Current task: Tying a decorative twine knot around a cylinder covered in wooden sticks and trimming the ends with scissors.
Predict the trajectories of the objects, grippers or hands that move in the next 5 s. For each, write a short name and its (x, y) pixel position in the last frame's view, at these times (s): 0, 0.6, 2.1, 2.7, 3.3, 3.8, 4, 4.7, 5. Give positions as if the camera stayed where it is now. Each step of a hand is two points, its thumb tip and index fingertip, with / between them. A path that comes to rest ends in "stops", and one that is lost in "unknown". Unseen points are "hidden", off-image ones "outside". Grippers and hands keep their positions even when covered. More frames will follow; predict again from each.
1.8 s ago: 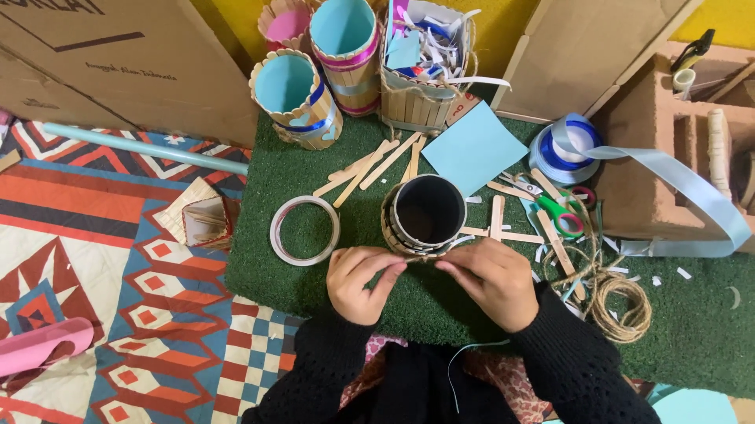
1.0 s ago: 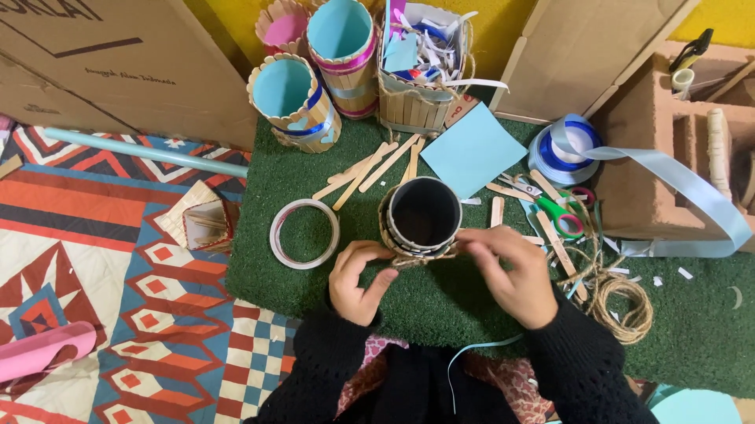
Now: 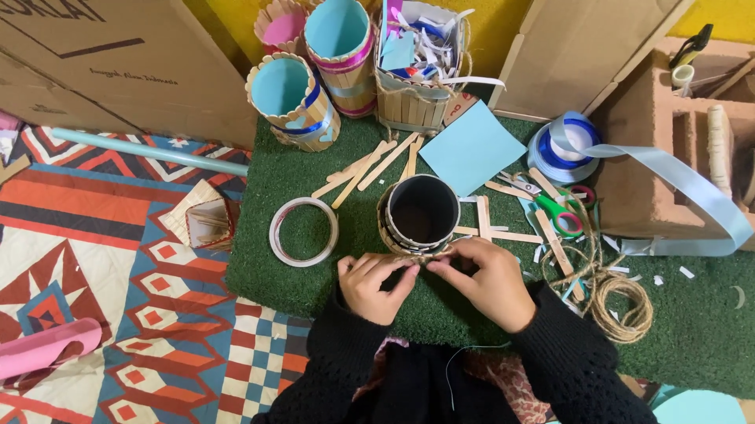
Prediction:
roll of white tape: (303, 231) (303, 231) (303, 231) (303, 231) (303, 231) (303, 231) (300, 231) (290, 264) (306, 265)
left hand: (418, 265)/(411, 266) (414, 261)/(401, 261) (393, 256)/(391, 247) (394, 262)/(397, 256) (378, 264)/(397, 258) (328, 262)/(314, 244) (320, 255)/(317, 247) (297, 280)/(272, 241) (307, 271)/(303, 231)
right hand: (433, 264)/(440, 260) (444, 256)/(447, 244) (448, 268)/(445, 260) (451, 265)/(446, 253) (471, 262)/(453, 255) (519, 272)/(511, 263) (537, 266)/(531, 262) (710, 284)/(703, 273) (589, 247)/(566, 231)

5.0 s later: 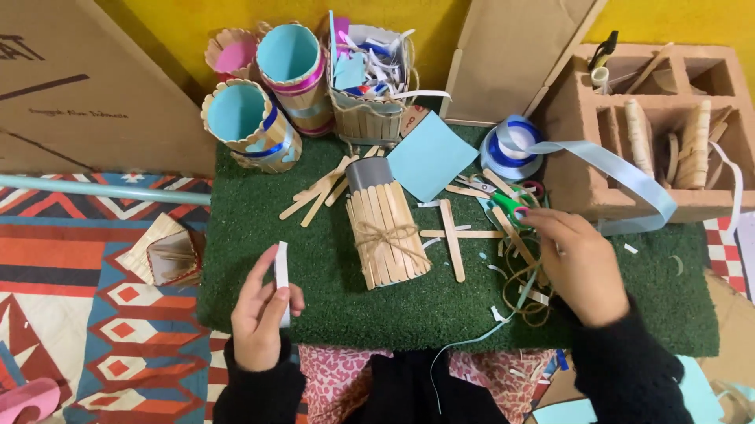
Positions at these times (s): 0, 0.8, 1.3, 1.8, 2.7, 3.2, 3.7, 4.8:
roll of white tape: (282, 284) (324, 276) (330, 265) (333, 266) (330, 264) (322, 267) (327, 267) (338, 279)
green and pink scissors: (504, 204) (536, 189) (592, 244) (554, 272) (503, 285) (552, 262) (578, 275) (577, 298)
coil of jute twine with a loose end: (533, 283) (533, 283) (556, 270) (568, 274) stops
wooden craft stick: (514, 237) (514, 237) (585, 274) (558, 335) hidden hidden hidden hidden
left hand: (283, 289)/(276, 250) (313, 296)/(307, 249) (323, 292)/(313, 247) (337, 298)/(324, 253) (335, 296)/(321, 251) (334, 299)/(321, 257) (335, 298)/(323, 254) (351, 320)/(360, 324)
right hand: (545, 234)/(523, 222) (593, 213)/(579, 232) (635, 295)/(596, 280) (583, 325)/(570, 324) (537, 321)/(515, 339) (558, 306)/(545, 323) (583, 308)/(564, 312) (552, 347)/(574, 269)

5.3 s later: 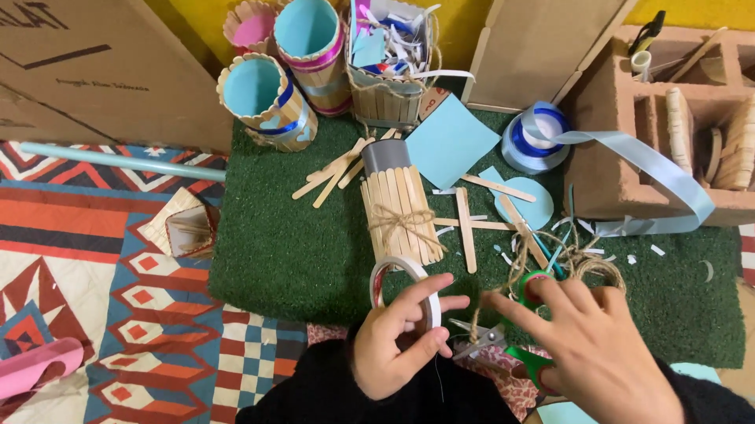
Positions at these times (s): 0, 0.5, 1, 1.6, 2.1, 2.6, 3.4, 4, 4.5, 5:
roll of white tape: (405, 294) (387, 298) (370, 292) (360, 285) (339, 275) (355, 282) (360, 286) (360, 283) (356, 285) (356, 295)
green and pink scissors: (513, 333) (482, 326) (505, 304) (542, 287) (697, 276) (467, 325) (425, 307) (425, 306) (423, 307) (426, 318)
left hand: (445, 331)/(451, 288) (443, 336)/(436, 276) (413, 319)/(399, 275) (375, 300)/(375, 260) (340, 292)/(350, 262) (360, 306)/(371, 264) (371, 319)/(388, 278) (372, 318)/(388, 279) (372, 323)/(394, 299) (369, 332)/(392, 312)
right hand: (547, 380)/(489, 293) (508, 318)/(448, 281) (482, 325)/(481, 274) (513, 288)/(515, 274) (607, 297)/(661, 226) (464, 395)/(460, 309) (425, 364)/(432, 308) (427, 369)/(425, 301) (425, 368)/(419, 284) (427, 387)/(421, 298)

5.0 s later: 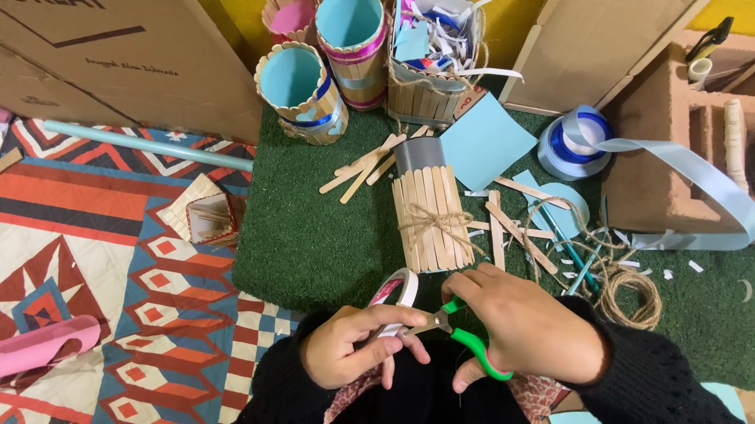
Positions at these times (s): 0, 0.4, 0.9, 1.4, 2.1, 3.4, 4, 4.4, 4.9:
roll of white tape: (393, 303) (384, 307) (401, 302) (382, 284) (351, 249) stops
green and pink scissors: (454, 326) (470, 322) (489, 290) (496, 303) (551, 301) (549, 342) (534, 337) (541, 326) (466, 348)
small piece of white tape: hidden hidden hidden (423, 299) (469, 291) (473, 320) (466, 315) (448, 301) (455, 303)
left hand: (402, 340)/(425, 321) (382, 347)/(405, 309) (416, 335)/(436, 289) (405, 311)/(407, 256) (439, 297)/(436, 278) (466, 322)/(471, 318) (464, 316)/(462, 312) (445, 298)/(443, 304) (451, 302)/(448, 304)
right hand: (455, 397)/(448, 305) (460, 390)/(466, 308) (429, 305)/(450, 285) (459, 284)/(461, 287) (483, 298)/(505, 290) (479, 325)/(513, 322) (473, 322)/(501, 324) (481, 328)/(502, 303) (439, 392)/(450, 340)

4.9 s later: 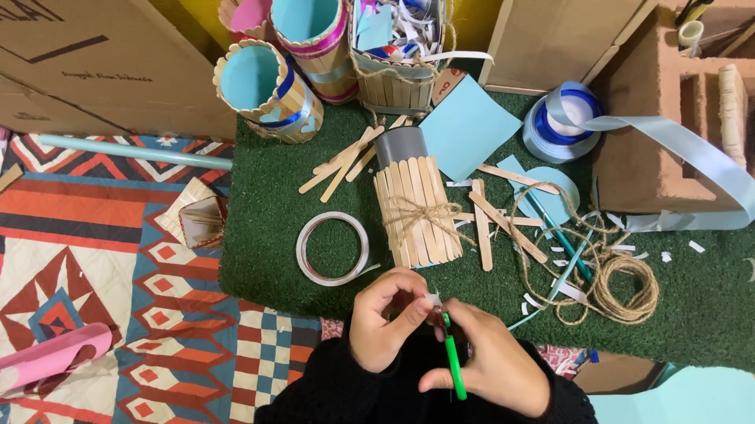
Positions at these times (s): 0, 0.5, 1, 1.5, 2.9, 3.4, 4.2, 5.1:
green and pink scissors: (451, 344) (513, 323) (549, 357) (533, 326) (449, 343) (449, 336) (470, 320) (562, 242)
small piece of white tape: (433, 300) (437, 311) (464, 316) (444, 302) (441, 299) (433, 305) (434, 315) (426, 291)
small piece of white tape: hidden hidden hidden hidden hidden hidden (423, 260) (381, 251)
left hand: (428, 300)/(427, 301) (434, 309)/(432, 308) (424, 313)/(410, 265) (434, 302)/(435, 304) (430, 298)/(430, 304) (431, 305)/(429, 313) (431, 310)/(423, 261) (394, 301)/(385, 253)
right hand: (422, 391)/(436, 336) (462, 336)/(476, 306) (477, 322)/(504, 329) (461, 316)/(486, 306) (416, 384)/(435, 339) (422, 390)/(432, 312) (473, 334)/(476, 293) (557, 274)/(570, 237)

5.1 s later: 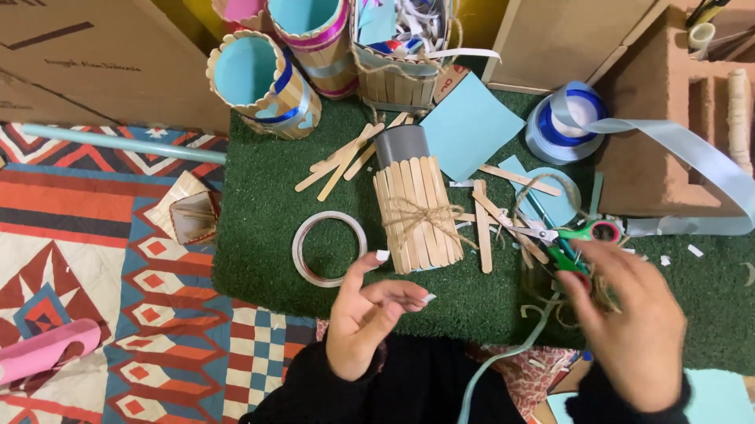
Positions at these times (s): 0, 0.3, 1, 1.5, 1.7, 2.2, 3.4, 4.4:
small piece of white tape: (429, 298) (442, 280) (468, 240) (460, 242) (454, 249) (449, 253) (449, 254) hidden
small piece of white tape: (382, 256) (411, 284) (413, 160) (409, 158) stops
left hand: (396, 308)/(387, 258) (427, 326)/(413, 280) (458, 227)/(431, 156) (444, 224)/(405, 160) (440, 227)/(401, 162) (446, 226)/(402, 164) stops
right hand: (561, 278)/(575, 241) (457, 318)/(458, 313) (468, 248)/(485, 231) (467, 243)/(464, 247) (461, 247)/(459, 255) (458, 249)/(455, 259) (459, 247)/(456, 257) (448, 250)/(463, 256)

